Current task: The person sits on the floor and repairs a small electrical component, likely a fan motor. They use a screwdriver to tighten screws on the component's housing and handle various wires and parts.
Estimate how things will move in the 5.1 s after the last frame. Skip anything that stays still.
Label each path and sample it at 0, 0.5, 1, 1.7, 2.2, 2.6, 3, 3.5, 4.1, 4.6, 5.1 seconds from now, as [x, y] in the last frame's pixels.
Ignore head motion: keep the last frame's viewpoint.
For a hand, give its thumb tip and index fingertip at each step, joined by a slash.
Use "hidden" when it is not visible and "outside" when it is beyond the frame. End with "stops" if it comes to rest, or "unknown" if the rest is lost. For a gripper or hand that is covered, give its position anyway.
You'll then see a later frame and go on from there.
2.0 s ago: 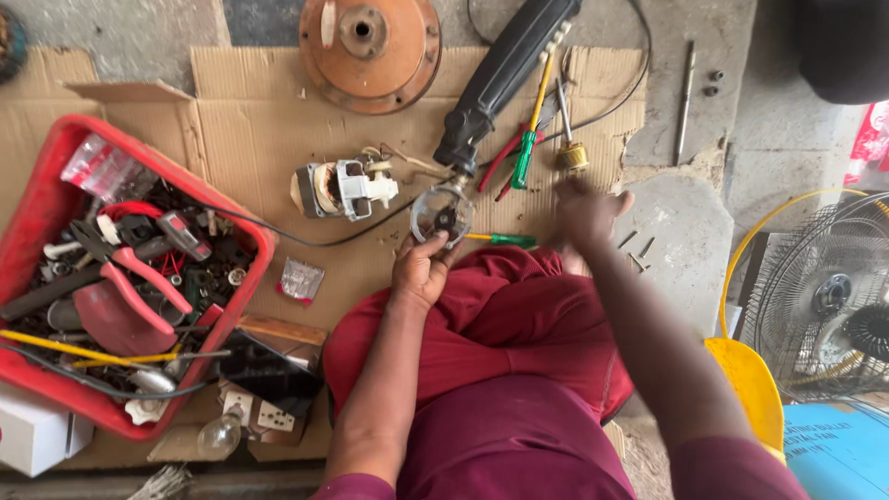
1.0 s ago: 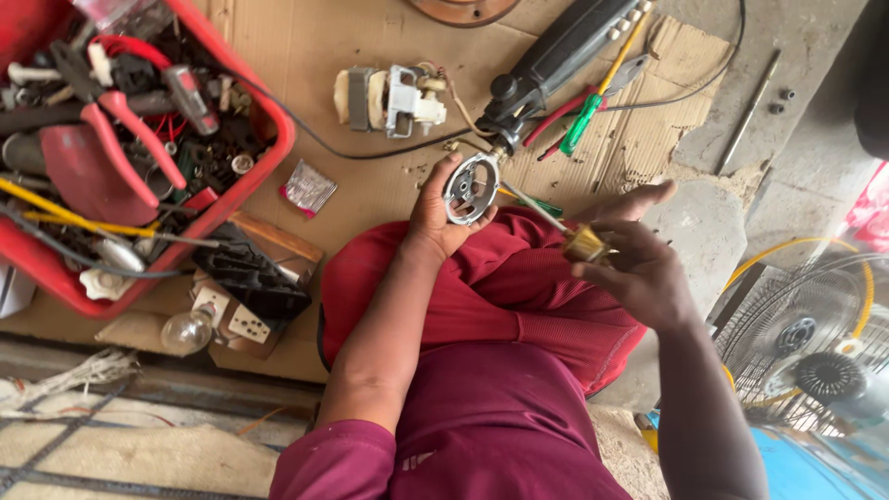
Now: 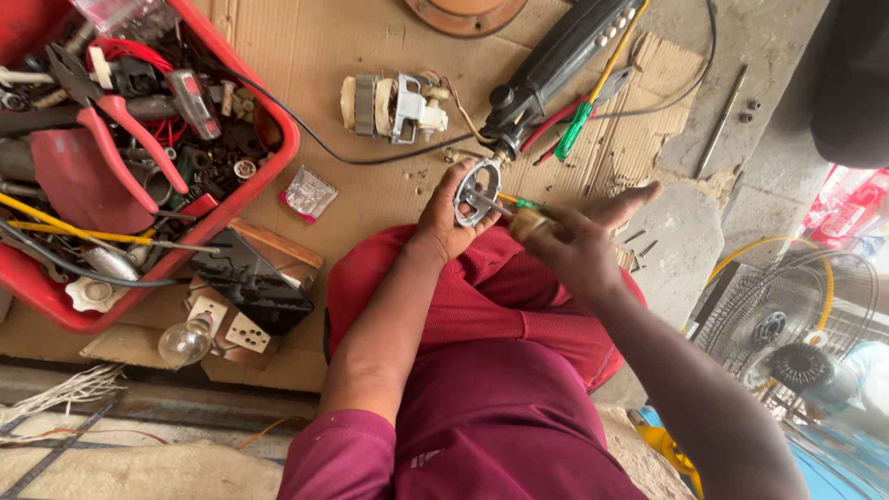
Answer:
brass-coloured rotor with steel shaft: [529, 226] [513, 220] [508, 211] [495, 200] [496, 205] [499, 206] [502, 207] [504, 209] [500, 204] stops
left hand: [465, 165]/[476, 173] [468, 167]/[480, 177] [467, 164]/[480, 171] [476, 169]/[490, 176] [483, 170]/[494, 174] [483, 170]/[497, 174] [486, 168]/[498, 177] [486, 169]/[495, 180] [483, 168]/[492, 178] [488, 168]/[497, 176] [492, 162]/[503, 171]
right hand: [531, 229]/[536, 211] [509, 232]/[518, 197] [503, 210]/[506, 191] [494, 209]/[501, 186] [504, 207]/[511, 180] [499, 210]/[508, 191] [501, 216]/[510, 193] [533, 190]/[517, 207] [537, 224]/[537, 236] [535, 180]/[511, 205] [508, 214]/[502, 209]

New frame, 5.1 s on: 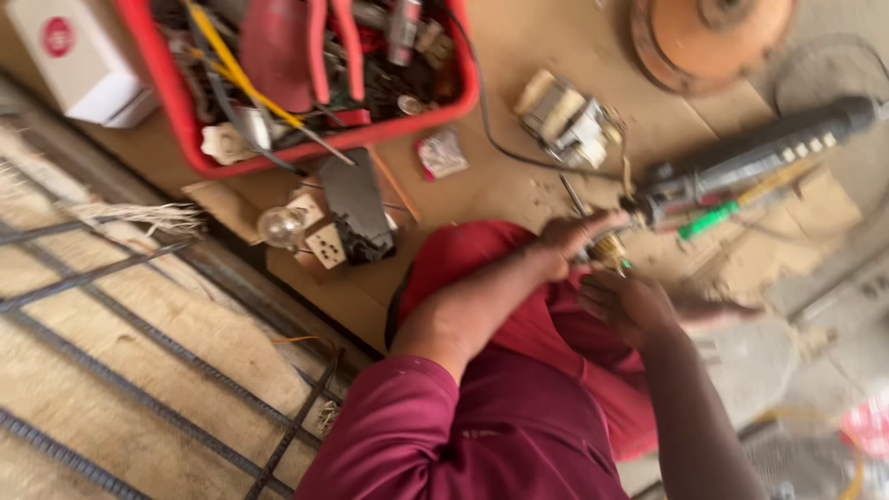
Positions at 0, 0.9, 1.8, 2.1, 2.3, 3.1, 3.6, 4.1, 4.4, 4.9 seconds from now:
left hand: [623, 210]/[623, 224] [613, 210]/[613, 223] [610, 213]/[608, 225] stops
right hand: [607, 263]/[599, 258] [608, 257]/[620, 248] [608, 258]/[611, 245] [618, 252]/[624, 240] [589, 265]/[593, 253] [615, 248]/[587, 262] [586, 269]/[602, 254] [609, 256]/[631, 239] [622, 245]/[596, 247] [585, 265]/[615, 238]

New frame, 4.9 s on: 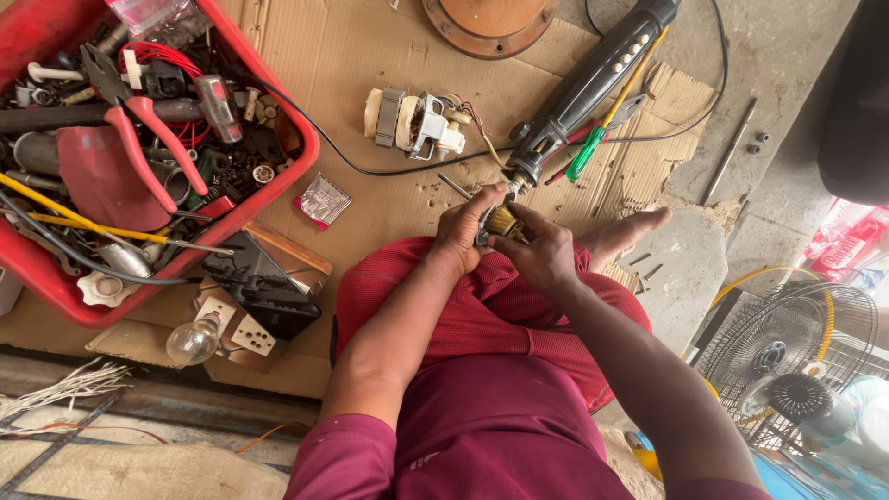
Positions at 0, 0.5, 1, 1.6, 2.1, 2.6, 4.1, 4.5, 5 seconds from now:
silver round motor end housing: [492, 218] [499, 215] [496, 217] [487, 217] [487, 214] [475, 169] [468, 181] [490, 164] [465, 146]
brass-coloured rotor with steel shaft: [501, 222] [529, 237] [521, 236] [496, 219] [500, 218] [487, 174] [479, 188] [499, 169] [471, 153]
left hand: [497, 186]/[499, 197] [499, 184]/[504, 196] [493, 184]/[497, 198] [491, 188]/[495, 196] [487, 184]/[495, 191] [481, 135]/[487, 148] [465, 140]/[474, 150] [477, 137]/[489, 137] [459, 124]/[462, 120]
right hand: [493, 242]/[512, 204] [520, 260]/[539, 218] [517, 252]/[530, 218] [504, 225]/[506, 214] [500, 224]/[504, 208] [483, 186]/[494, 150] [509, 206]/[524, 180] [665, 292]/[655, 285] [561, 345]/[554, 335]

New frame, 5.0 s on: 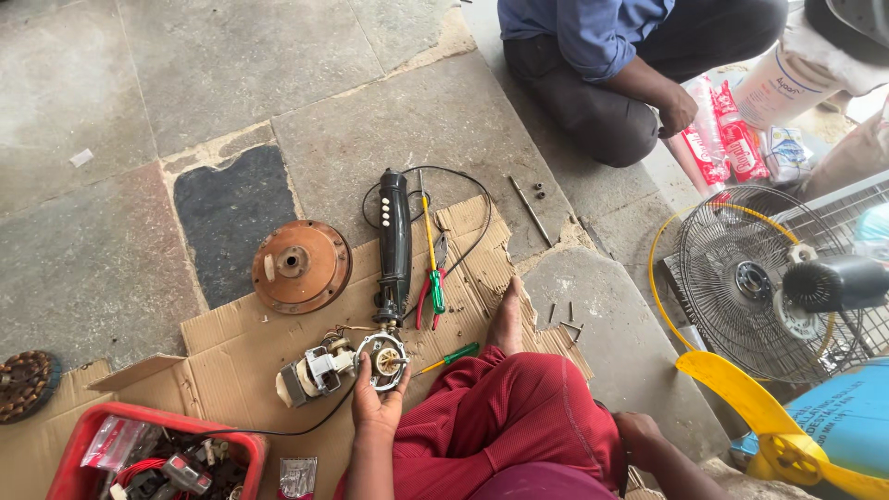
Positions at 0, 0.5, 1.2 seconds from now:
silver round motor end housing: [382, 361] [386, 354] [362, 361]
left hand: [363, 356]/[373, 348] [361, 356]/[380, 347] [371, 377]/[377, 377]
right hand: [601, 425]/[593, 421] [583, 381]/[579, 384] [540, 309]/[533, 311]

